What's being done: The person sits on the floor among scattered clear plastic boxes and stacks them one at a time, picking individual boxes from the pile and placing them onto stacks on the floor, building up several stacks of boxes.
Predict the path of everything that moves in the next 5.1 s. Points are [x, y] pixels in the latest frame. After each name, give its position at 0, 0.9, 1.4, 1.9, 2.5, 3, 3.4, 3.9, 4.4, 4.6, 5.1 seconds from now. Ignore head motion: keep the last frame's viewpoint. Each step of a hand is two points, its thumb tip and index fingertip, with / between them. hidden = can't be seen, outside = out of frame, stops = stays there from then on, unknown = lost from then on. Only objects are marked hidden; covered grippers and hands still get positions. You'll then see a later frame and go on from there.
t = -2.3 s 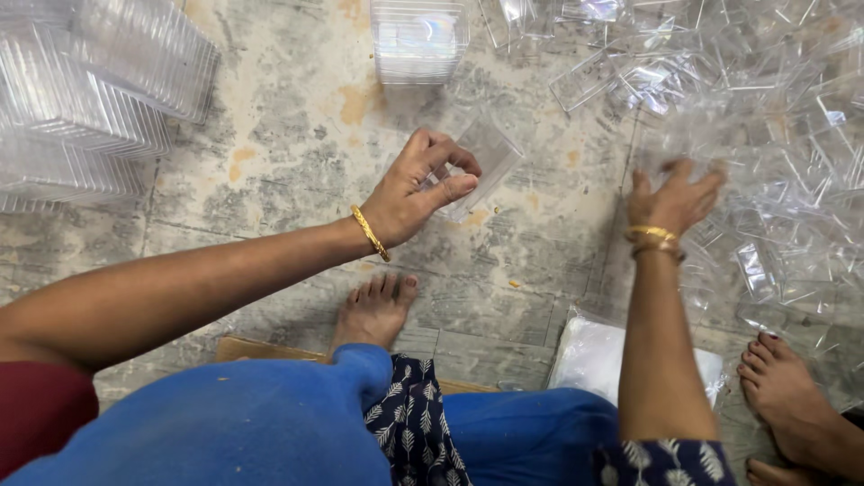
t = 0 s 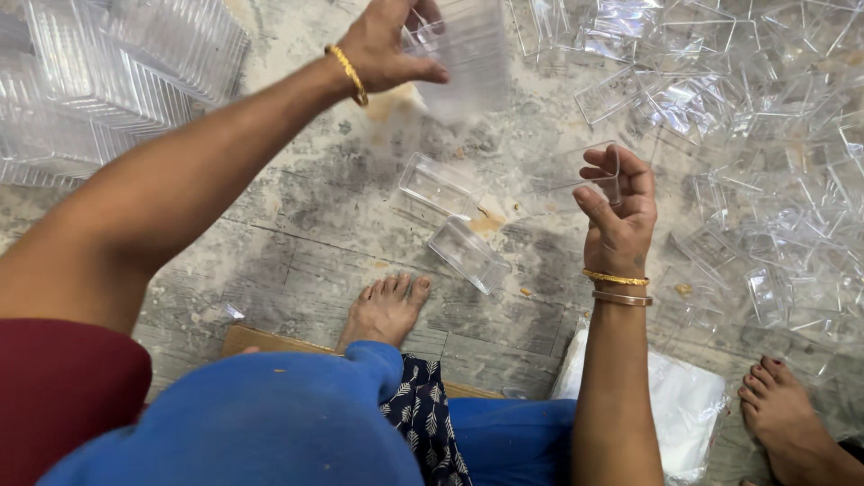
tall stack of clear plastic boxes: [462, 57] [475, 41] [449, 54] stops
stack of nested clear plastic boxes: [439, 186] [439, 186] [440, 193] [565, 186] [564, 225] [554, 251] [540, 261] [492, 191] [429, 150] [423, 144] [423, 144]
clear rectangular plastic box: [467, 254] [467, 254] [467, 254] [467, 254] [467, 254] [467, 254] [467, 254] [467, 254] [467, 254] [474, 271] [516, 247]
left hand: [459, 84]/[456, 13] [455, 69]/[500, 1] [402, 192]/[426, 177] [521, 224]/[529, 204] [514, 223]/[523, 215] [515, 245]/[523, 242] [507, 287]/[519, 247] [470, 203]/[461, 182] [423, 188]/[441, 173] [440, 261]/[452, 255] [490, 247]/[486, 242]
right hand: [575, 192]/[611, 150] [637, 195]/[702, 164] [648, 271]/[673, 226] [604, 222]/[613, 209] [569, 257]/[598, 215] [543, 278]/[596, 207] [529, 272]/[566, 209] [645, 253]/[703, 232] [643, 239]/[711, 206] [617, 229]/[656, 200] [545, 275]/[600, 230]

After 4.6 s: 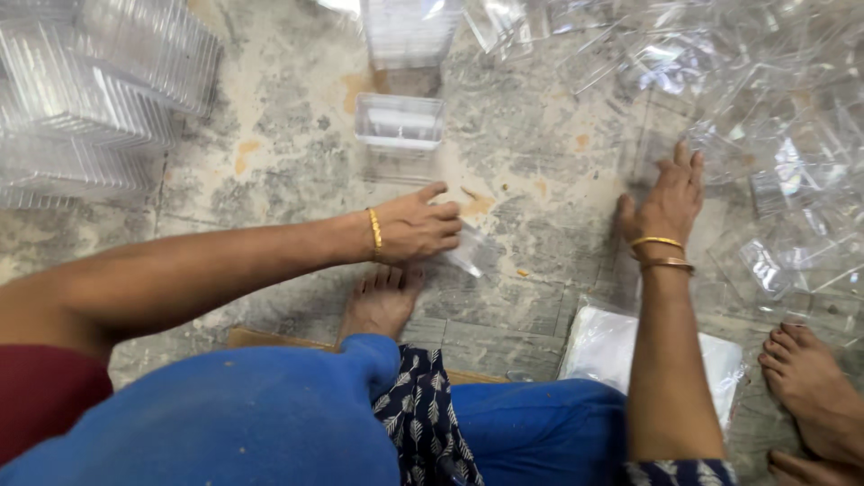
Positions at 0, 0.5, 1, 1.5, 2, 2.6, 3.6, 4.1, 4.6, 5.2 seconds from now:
tall stack of clear plastic boxes: [410, 32] [410, 32] [410, 32] [410, 32] [410, 32] [410, 32] [410, 32] [410, 32] [410, 32] outside
clear rectangular plastic box: [467, 250] [494, 217] [521, 222] [439, 195] [435, 188] [496, 221] [457, 119] [440, 155] [423, 191] [423, 191]
clear rectangular plastic box: hidden hidden hidden [665, 71] [730, 80] [532, 233] [558, 230] [539, 206] hidden hidden
left hand: [438, 244]/[449, 237] [479, 223]/[477, 219] [487, 250]/[486, 236] [424, 221]/[425, 208] [422, 224]/[409, 204] [474, 271]/[471, 235] [440, 175]/[436, 158] [487, 242]/[525, 191] [330, 28]/outside [365, 92]/outside
right hand: [623, 197]/[662, 162] [541, 247]/[596, 197] [528, 251]/[577, 212] [644, 64]/[654, 76] [752, 72]/[743, 79] [509, 269]/[556, 212] [552, 264]/[603, 194] [526, 239]/[565, 171] [451, 49]/outside [397, 35]/outside

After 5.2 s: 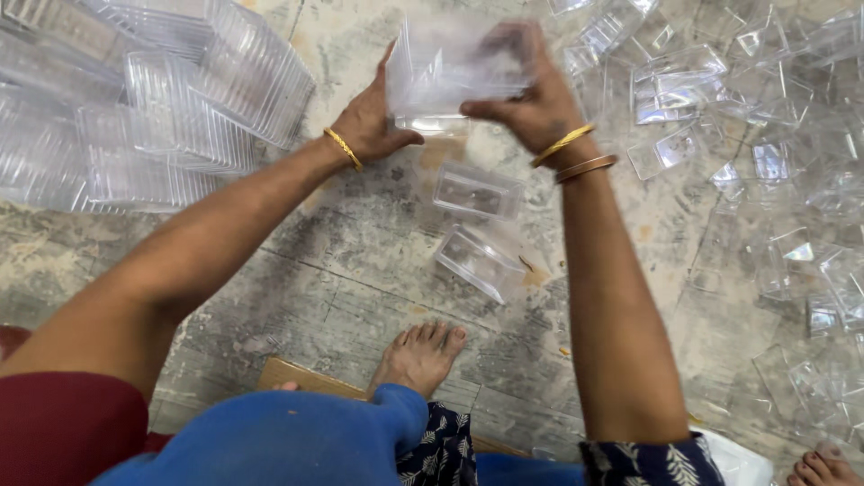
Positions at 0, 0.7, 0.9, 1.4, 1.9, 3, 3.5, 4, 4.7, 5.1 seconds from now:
tall stack of clear plastic boxes: [452, 74] [454, 106] stops
stack of nested clear plastic boxes: [477, 193] [477, 193] [479, 196] [469, 186] [469, 186] [479, 183] [551, 270] [535, 326] [557, 318] [572, 318]
clear rectangular plastic box: [481, 262] [481, 262] [481, 262] [492, 278] [541, 304] [596, 341] hidden hidden hidden hidden
clear rectangular plastic box: hidden hidden hidden [632, 214] [632, 214] [632, 214] [632, 214] [632, 214] [590, 176] [568, 156]
left hand: [427, 142]/[398, 21] [385, 118]/[361, 51] [480, 211]/[492, 189] [483, 281]/[493, 261] [535, 290]/[529, 269] [451, 205]/[450, 196] [519, 271]/[516, 250] [523, 303]/[532, 284] [584, 258]/[635, 230] [542, 158]/[541, 86]
right hand: [476, 105]/[503, 37] [564, 126]/[613, 47] [575, 160]/[621, 122] [679, 294]/[703, 273] [578, 316]/[590, 294] [584, 359]/[622, 306] [550, 337]/[583, 287] [536, 349]/[591, 269] [536, 356]/[618, 297] [542, 349]/[633, 290]

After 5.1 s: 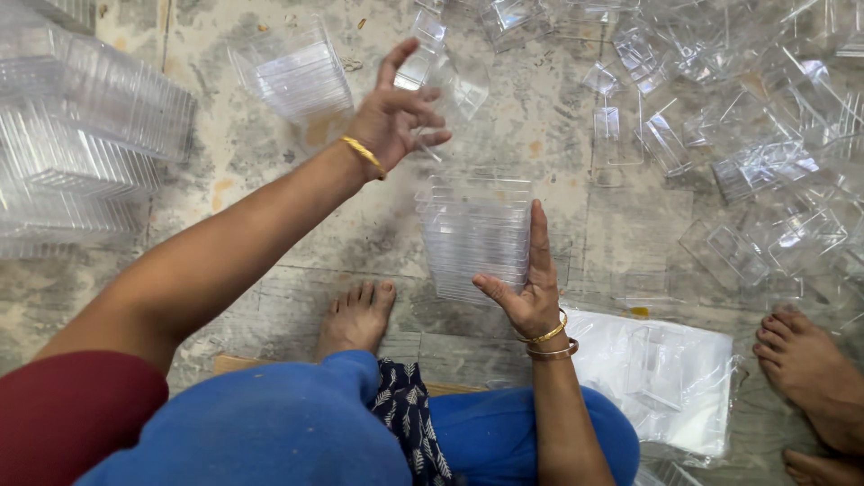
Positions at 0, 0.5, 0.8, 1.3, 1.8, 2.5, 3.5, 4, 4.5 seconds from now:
stack of nested clear plastic boxes: [477, 239] [463, 248] [456, 250] [466, 237] [471, 237] [436, 253] [238, 205] [133, 179] [133, 179]
clear rectangular plastic box: [445, 97] [404, 97] [378, 97] [461, 180] hidden hidden hidden hidden hidden
left hand: [421, 106]/[410, 44] [358, 122]/[404, 12] [344, 110]/[362, 26] [432, 208]/[427, 158] [439, 211]/[434, 212] [425, 312]/[469, 223] [347, 243]/[361, 218] [373, 286]/[384, 240] [359, 253]/[375, 215]
right hand: [472, 282]/[537, 202] [465, 283]/[516, 202] [461, 285]/[508, 202] [468, 285]/[525, 206] [476, 287]/[533, 209] [455, 281]/[480, 205] [466, 258]/[468, 227] [649, 228]/[676, 195] [689, 205]/[749, 166]

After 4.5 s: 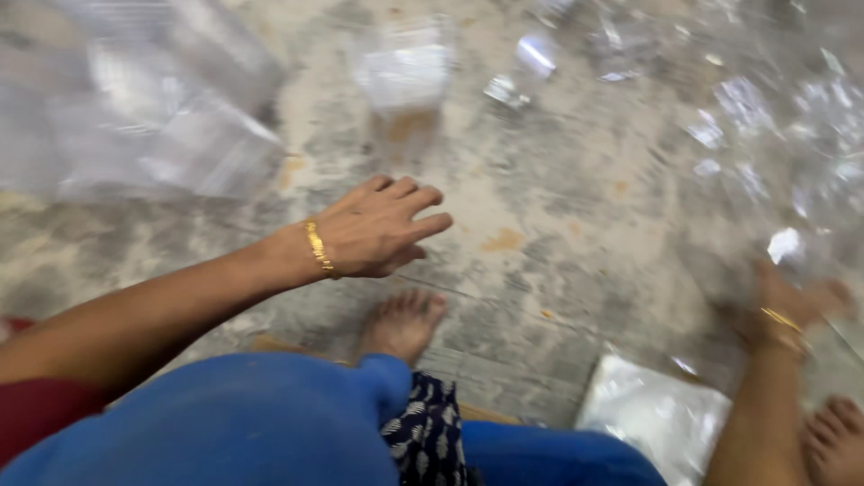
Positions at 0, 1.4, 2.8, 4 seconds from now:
short stack of clear plastic boxes: hidden [624, 284] [620, 271] [503, 217]
left hand: [418, 259]/[443, 225] [564, 264]/[585, 289] [627, 260]/[622, 197] [487, 226]/[501, 229]
right hand: [752, 266]/[829, 240] [627, 309]/[655, 253] [634, 296]/[695, 250] [693, 215]/[750, 189]

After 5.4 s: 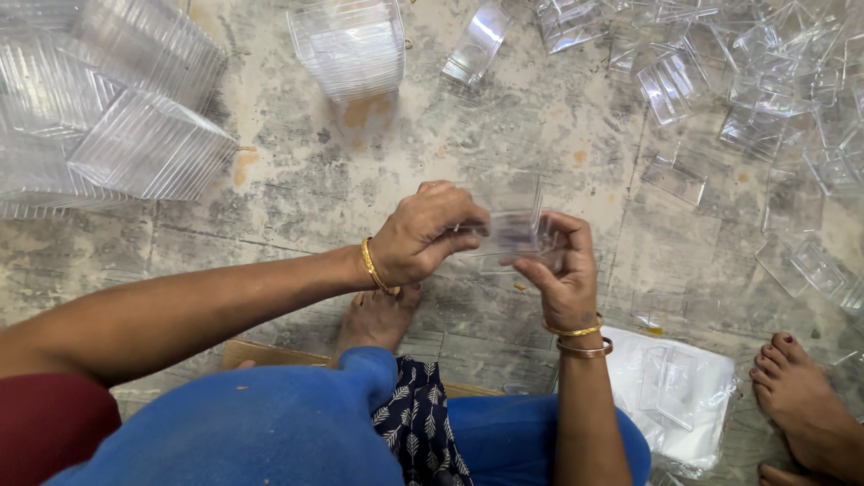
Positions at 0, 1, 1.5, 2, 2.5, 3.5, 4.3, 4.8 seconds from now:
short stack of clear plastic boxes: [513, 227] [441, 190] [467, 167] [491, 190] [378, 183] stops
clear rectangular plastic box: [679, 182] [679, 182] [620, 213] [509, 215] hidden hidden hidden hidden
clear rectangular plastic box: hidden hidden hidden hidden hidden [577, 229] [594, 236] [581, 253]
clear rectangular plastic box: hidden hidden hidden hidden hidden [527, 187] [574, 174] [582, 238]
left hand: [478, 245]/[481, 228] [432, 217]/[439, 198] [447, 213]/[443, 196] [471, 232]/[462, 201] [371, 211]/[380, 197] [465, 244]/[474, 229] [532, 194]/[540, 185] [521, 250]/[547, 255]
right hand: [515, 263]/[543, 221] [617, 188]/[673, 155] [601, 197]/[626, 196] [487, 235]/[504, 212] [658, 130]/[722, 102] [551, 242]/[588, 198] [668, 242]/[612, 200] [628, 243]/[590, 209]

